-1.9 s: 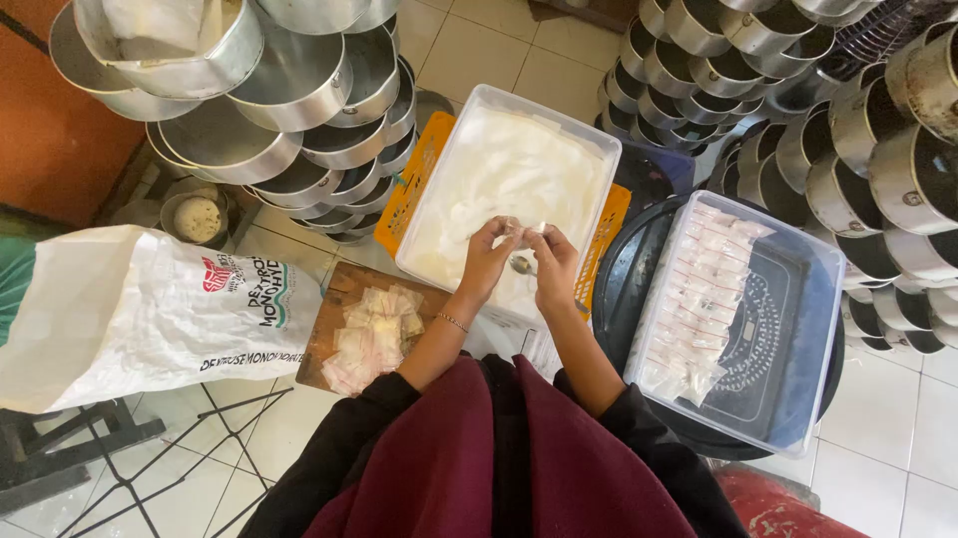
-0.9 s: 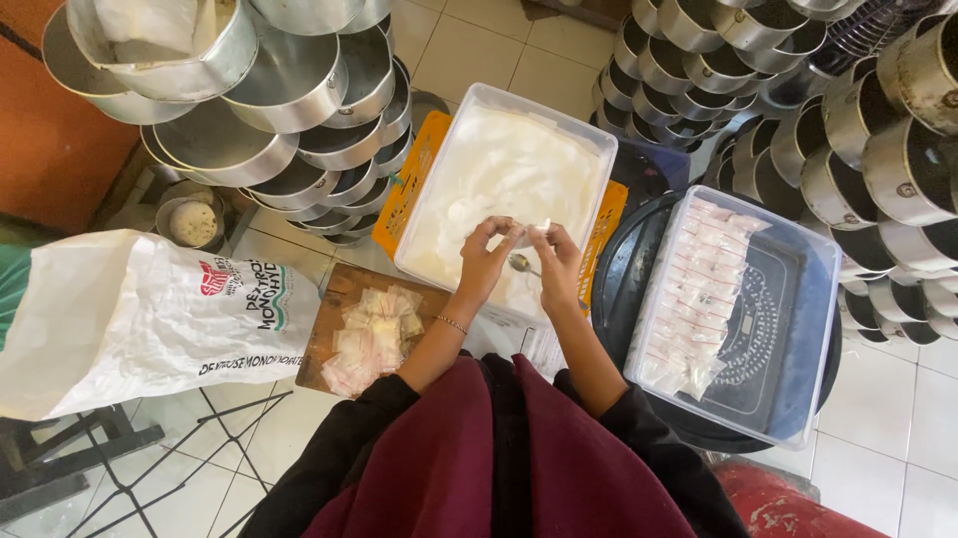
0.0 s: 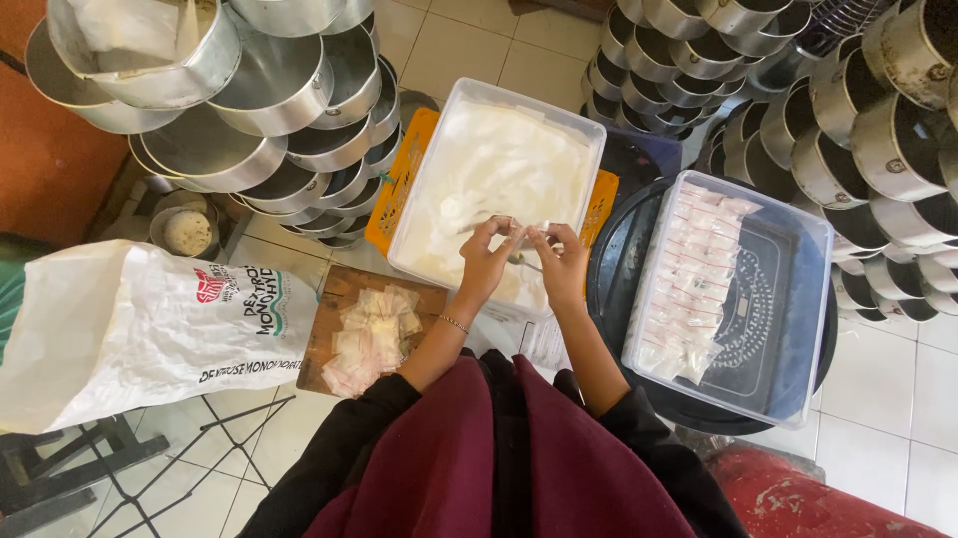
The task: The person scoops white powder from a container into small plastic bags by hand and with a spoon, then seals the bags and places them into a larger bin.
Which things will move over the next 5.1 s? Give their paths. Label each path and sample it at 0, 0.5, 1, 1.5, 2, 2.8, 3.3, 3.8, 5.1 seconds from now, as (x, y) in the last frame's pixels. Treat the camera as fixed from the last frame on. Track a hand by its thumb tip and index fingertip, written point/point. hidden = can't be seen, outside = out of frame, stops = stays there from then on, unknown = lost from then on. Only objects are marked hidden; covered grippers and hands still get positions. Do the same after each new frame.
small clear plastic bag: (524, 238) (532, 239) (584, 256) (703, 342) (684, 355) (702, 374) stops
left hand: (524, 230)/(519, 228) (523, 226)/(522, 228) (578, 245)/(573, 237) (684, 333)/(685, 326) (660, 345)/(666, 341) (674, 311)/(681, 305) (494, 234)/(497, 231) (304, 349)/(304, 343) (348, 348)/(333, 348)
right hand: (529, 230)/(537, 231) (544, 232)/(538, 233) (589, 254)/(586, 257) (703, 337)/(707, 339) (685, 353)/(686, 351) (705, 319)/(709, 305) (547, 252)/(546, 246) (373, 322)/(372, 320) (348, 335)/(344, 320)

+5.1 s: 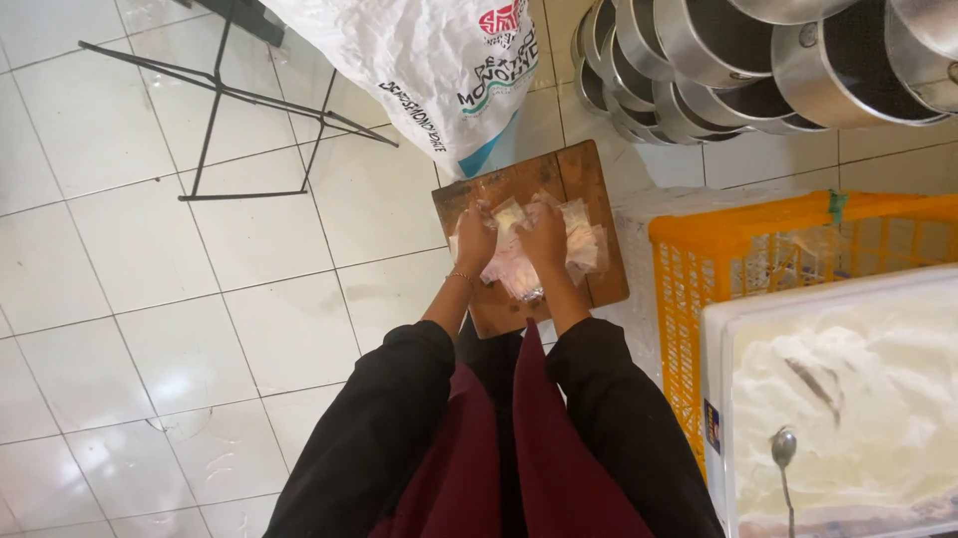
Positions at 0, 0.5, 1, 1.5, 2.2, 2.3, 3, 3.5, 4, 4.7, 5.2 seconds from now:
small clear plastic bag: (509, 218) (508, 218) (506, 215) (500, 212) (552, 323) (572, 343) outside outside outside outside outside
left hand: (495, 227)/(485, 207) (493, 222)/(493, 216) (492, 220)/(490, 211) (490, 224)/(484, 209) (532, 316)/(518, 288) (555, 322)/(542, 301) outside outside outside outside outside
right hand: (515, 226)/(529, 208) (517, 233)/(522, 206) (513, 216)/(516, 206) (516, 222)/(520, 216) (574, 347)/(603, 336) (587, 393)/(622, 379) outside outside outside outside outside

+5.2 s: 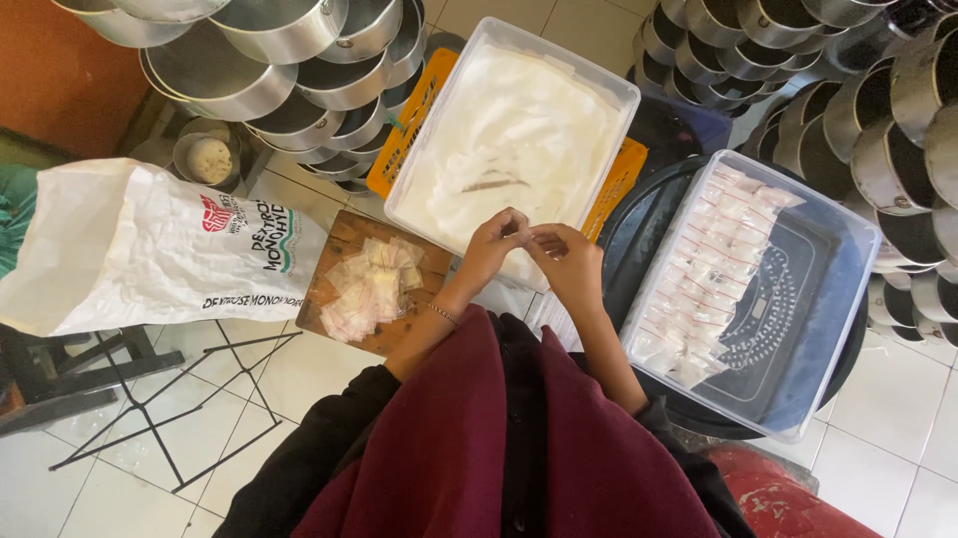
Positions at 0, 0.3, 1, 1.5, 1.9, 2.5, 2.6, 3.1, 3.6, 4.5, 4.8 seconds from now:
left hand: (529, 233)/(526, 233) (531, 232)/(526, 234) (525, 236)/(524, 231) (532, 240)/(529, 236) (525, 243)/(521, 235) (538, 255)/(543, 208) (537, 257)/(543, 212) (536, 250)/(533, 219) (529, 247)/(538, 220) (528, 241)/(522, 216) (528, 234)/(522, 210)
right hand: (527, 246)/(533, 232) (537, 241)/(537, 235) (528, 247)/(533, 235) (538, 244)/(538, 242) (549, 238)/(548, 237) (545, 241)/(553, 236) (545, 240)/(553, 237) (546, 241)/(547, 233) (533, 243)/(535, 240) (536, 239)/(525, 224) (537, 239)/(521, 226)

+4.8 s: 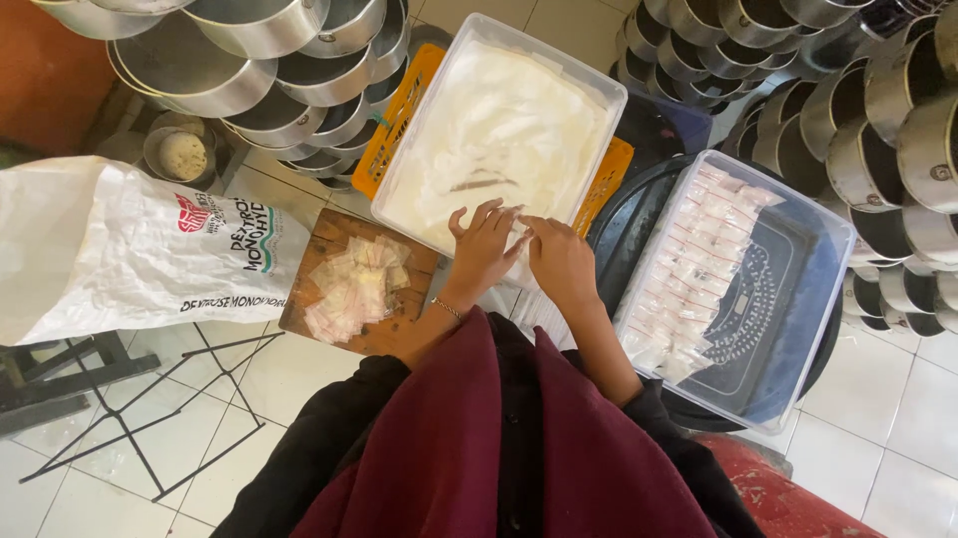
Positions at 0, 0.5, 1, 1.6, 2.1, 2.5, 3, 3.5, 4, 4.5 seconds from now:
metal spoon: hidden (527, 238) (532, 228) (560, 205) (526, 176) (536, 182) (540, 183) (538, 188) (530, 182) (511, 182)
small clear plastic bag: (518, 227) (495, 223) (478, 215) (456, 211) (449, 215) (448, 209) (462, 205) (474, 200) (487, 208) (487, 202)
left hand: (526, 233)/(521, 209) (508, 225)/(500, 201) (498, 220)/(484, 195) (476, 216)/(460, 194) (470, 223)/(455, 201) (467, 215)/(454, 188) (475, 212)/(465, 187) (487, 210)/(478, 177) (502, 223)/(496, 186) (501, 212)/(489, 179)
right hand: (536, 239)/(520, 226) (543, 238)/(551, 226) (552, 241)/(553, 238) (586, 206)/(575, 211) (549, 183)/(539, 181) (585, 187)/(567, 189) (600, 181)/(583, 189) (599, 177)/(583, 189) (570, 151)/(557, 173) (527, 164)/(525, 177)

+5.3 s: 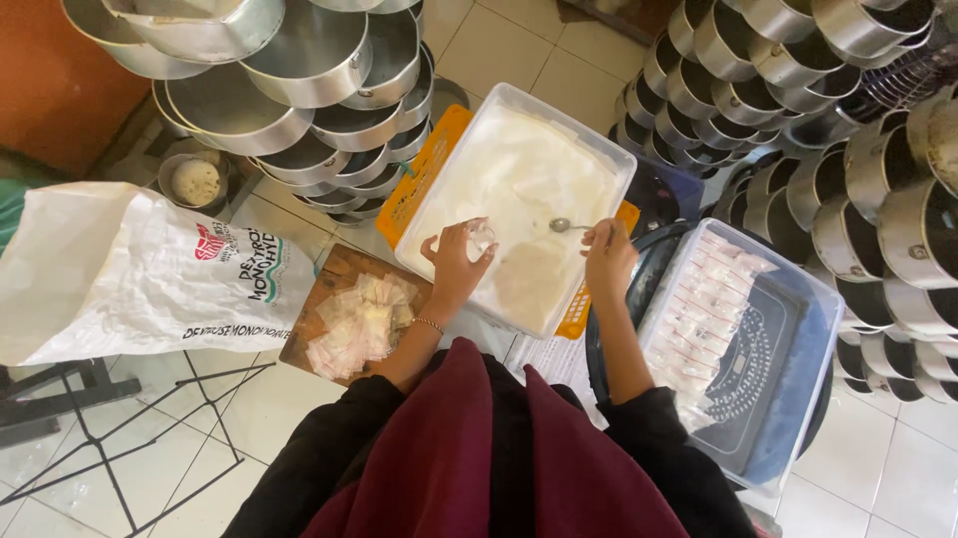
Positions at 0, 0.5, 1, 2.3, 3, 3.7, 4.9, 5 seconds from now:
metal spoon: (578, 227) (539, 220) (572, 220) (532, 263) (567, 295) (597, 298) stops
small clear plastic bag: (479, 239) (473, 242) (482, 238) (499, 240) (504, 240) (513, 247) (531, 250) (531, 251)
left hand: (497, 246)/(483, 222) (489, 250)/(474, 228) (499, 249)/(486, 224) (512, 253)/(505, 224) (518, 252)/(512, 222) (525, 256)/(521, 232) (527, 243)/(520, 235) (529, 240)/(521, 235)
right hand: (605, 226)/(594, 232) (578, 223)/(565, 225) (616, 223)/(599, 229) (538, 203)/(542, 215) (598, 308)/(600, 300) (522, 256)/(527, 250) (547, 240)/(550, 239) (550, 237)/(551, 236)

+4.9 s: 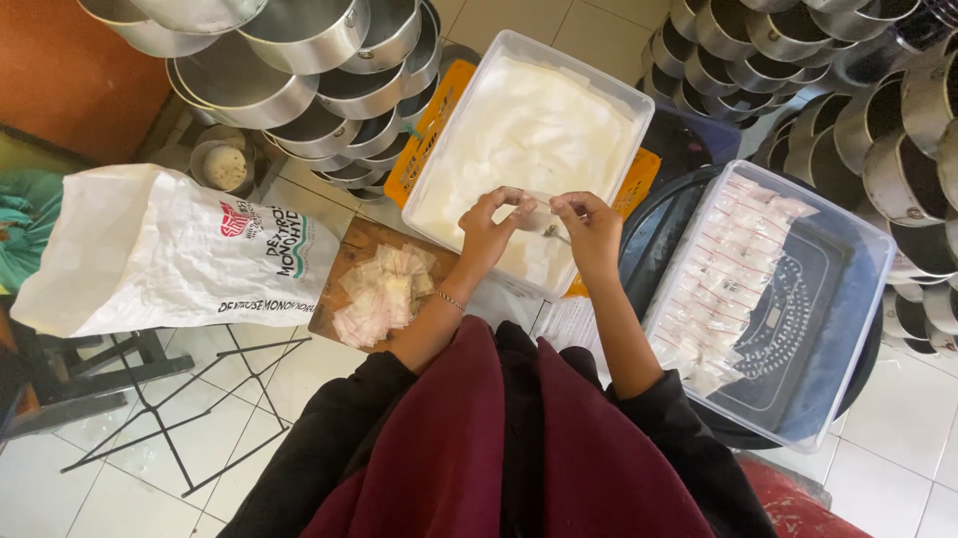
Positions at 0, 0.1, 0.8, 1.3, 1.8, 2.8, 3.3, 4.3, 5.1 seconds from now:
small clear plastic bag: (536, 215) (537, 216) (539, 221) (540, 221) (561, 225) (729, 356) (709, 372) (698, 376) hidden
left hand: (531, 208)/(524, 200) (533, 205)/(526, 200) (541, 212)/(532, 208) (536, 212)/(533, 209) (557, 211)/(554, 211) (723, 343)/(726, 334) (690, 364)/(693, 358) (688, 361)/(691, 356) (631, 226)/(630, 220)
right hand: (551, 203)/(555, 202) (554, 200)/(556, 199) (548, 210)/(553, 210) (560, 212)/(558, 217) (574, 216)/(579, 219) (739, 354)/(752, 359) (708, 383)/(718, 375) (708, 376)/(713, 372) (649, 248)/(651, 238)

